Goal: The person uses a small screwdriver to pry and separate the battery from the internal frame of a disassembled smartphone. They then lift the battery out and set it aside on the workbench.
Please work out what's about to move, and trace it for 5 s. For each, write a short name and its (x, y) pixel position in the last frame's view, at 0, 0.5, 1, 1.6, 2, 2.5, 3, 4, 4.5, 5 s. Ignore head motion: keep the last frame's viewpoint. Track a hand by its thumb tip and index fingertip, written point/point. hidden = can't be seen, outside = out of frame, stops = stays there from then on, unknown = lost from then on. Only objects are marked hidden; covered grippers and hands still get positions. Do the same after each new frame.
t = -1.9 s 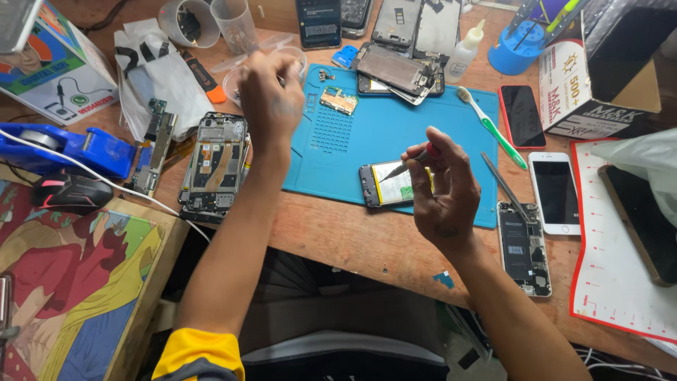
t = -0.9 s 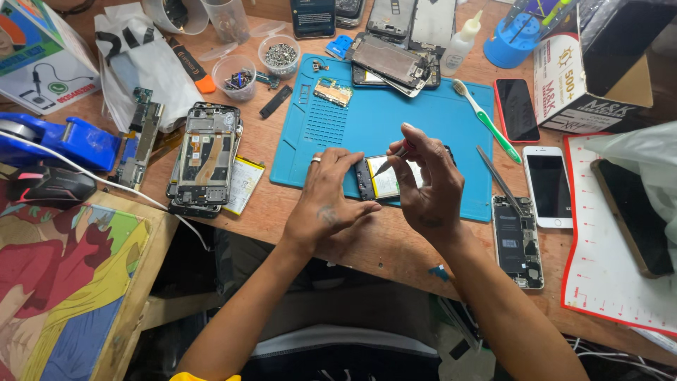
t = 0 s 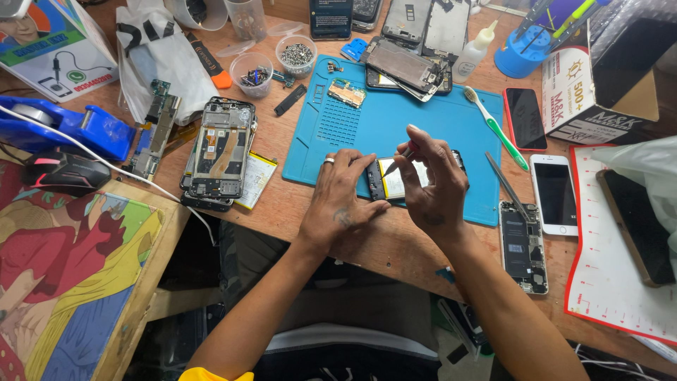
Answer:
small red-capped screwdriver: (402, 159) (389, 161) (396, 153) (398, 153) (398, 153) (399, 152) (409, 152) (401, 155) stops
right hand: (396, 159)/(410, 128) (375, 167)/(381, 135) (391, 156)/(397, 123) (390, 159)/(398, 126) (389, 160)/(397, 126) (386, 168)/(403, 126) (405, 156)/(424, 117) (396, 158)/(406, 123) (402, 158)/(418, 119) (393, 163)/(405, 126)

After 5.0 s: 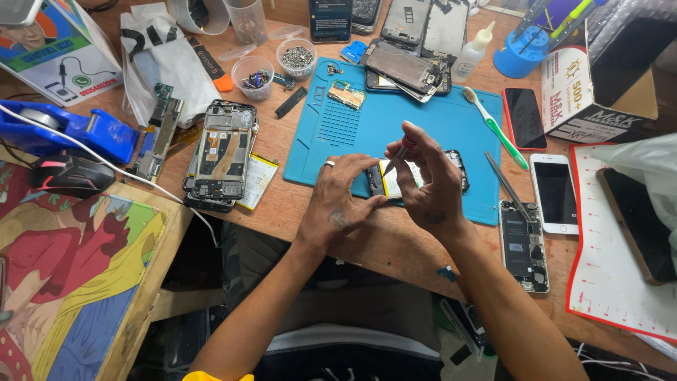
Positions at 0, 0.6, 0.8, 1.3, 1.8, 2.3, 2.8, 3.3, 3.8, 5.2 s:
small red-capped screwdriver: (400, 155) (398, 158) (393, 158) (404, 155) (418, 148) (418, 151) (398, 158) (392, 158) (382, 161) (390, 161)
left hand: (387, 204)/(378, 162) (385, 204)/(377, 162) (386, 203)/(378, 160) (382, 188)/(376, 168) (330, 88)/(326, 89) (302, 47)/(305, 40) (369, 160)/(374, 153) (369, 162)/(373, 159) stops
right hand: (392, 163)/(404, 126) (389, 164)/(399, 131) (382, 173)/(398, 131) (397, 163)/(417, 123) (411, 156)/(439, 117) (411, 158)/(433, 121) (389, 171)/(403, 136) (382, 171)/(395, 135) (374, 173)/(380, 137) (377, 170)/(389, 137)

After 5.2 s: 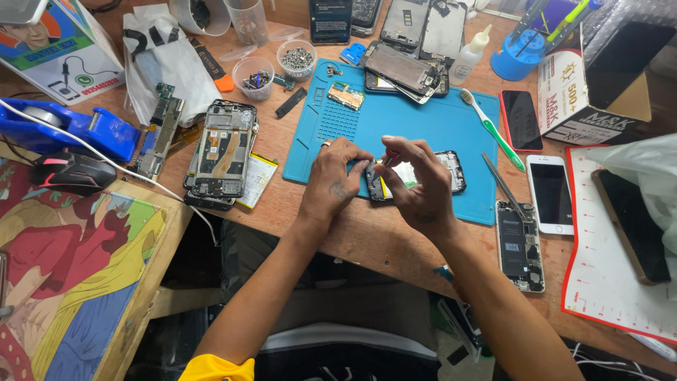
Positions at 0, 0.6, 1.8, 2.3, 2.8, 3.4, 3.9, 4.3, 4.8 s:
small red-capped screwdriver: (387, 161) (387, 158) (412, 147) (423, 145) (417, 144) (395, 148) (390, 148) (378, 152) (375, 149)
left hand: (366, 162)/(370, 159) (366, 163)/(370, 160) (381, 174)/(378, 170) (304, 47)/(301, 46) (343, 96)/(346, 91) (355, 161)/(367, 157) stops
right hand: (374, 170)/(385, 137) (375, 170)/(387, 137) (403, 154)/(430, 118) (414, 151)/(445, 117) (410, 151)/(437, 117) (386, 159)/(400, 126) (380, 158)/(396, 124) (370, 167)/(372, 132) (363, 167)/(373, 123)

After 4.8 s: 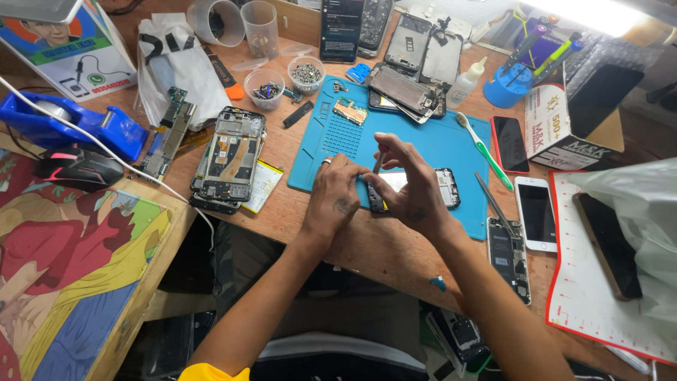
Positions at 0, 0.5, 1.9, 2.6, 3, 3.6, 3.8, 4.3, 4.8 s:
small red-capped screwdriver: (379, 162) (382, 164) (392, 157) (413, 151) (421, 150) (402, 151) (397, 152) (394, 152) (388, 152)
left hand: (356, 175)/(368, 170) (354, 173)/(366, 169) (355, 172)/(368, 170) (340, 119)/(339, 120) (309, 61)/(315, 52) (388, 222)/(369, 173) (389, 220)/(372, 172) (387, 220)/(371, 171) (384, 220)/(369, 172)
right hand: (366, 178)/(378, 137) (371, 170)/(380, 141) (380, 167)/(397, 131) (405, 156)/(436, 121) (407, 157)/(438, 124) (394, 158)/(419, 124) (387, 158)/(408, 126) (385, 155)/(405, 123) (378, 159)/(390, 125)

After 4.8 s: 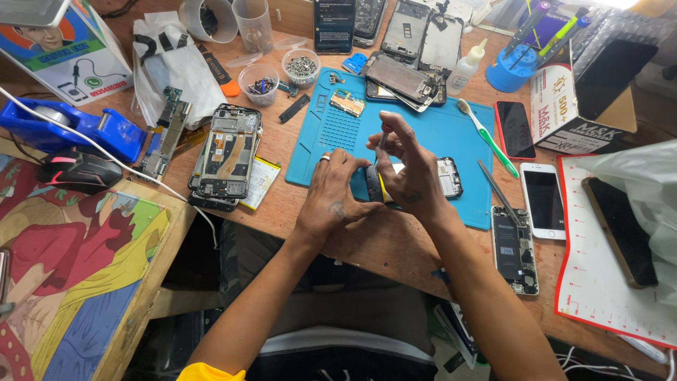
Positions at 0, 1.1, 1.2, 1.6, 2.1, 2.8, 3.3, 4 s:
small red-capped screwdriver: (383, 142) (388, 142) (389, 141) (392, 138) (403, 136) (420, 130) (398, 139) (387, 143)
left hand: (382, 211)/(366, 163) (383, 213)/(368, 163) (385, 215)/(368, 164) (386, 208)/(367, 163) (376, 162)/(374, 158) (293, 52)/(300, 36) (377, 178)/(369, 157) (389, 212)/(369, 160)
right hand: (374, 149)/(383, 114) (379, 146)/(393, 116) (383, 142)/(397, 108) (390, 140)/(404, 106) (400, 138)/(425, 102) (412, 136)/(438, 102) (391, 143)/(414, 108) (379, 146)/(397, 113)

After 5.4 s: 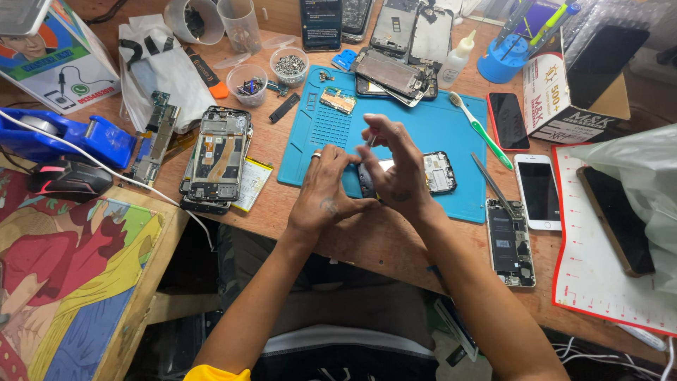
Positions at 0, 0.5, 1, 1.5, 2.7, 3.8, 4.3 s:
small red-capped screwdriver: (371, 141) (368, 139) (374, 140) (385, 136) (429, 114) (393, 142) (393, 142)
left hand: (378, 209)/(358, 161) (381, 212)/(356, 163) (381, 210)/(358, 160) (377, 195)/(359, 161) (324, 83)/(324, 78) (378, 214)/(362, 169) (378, 215)/(361, 176)
right hand: (360, 149)/(369, 117) (355, 157)/(368, 114) (369, 142)/(380, 104) (380, 136)/(402, 101) (416, 121)/(446, 88) (395, 164)/(396, 159) (385, 198)/(384, 198)

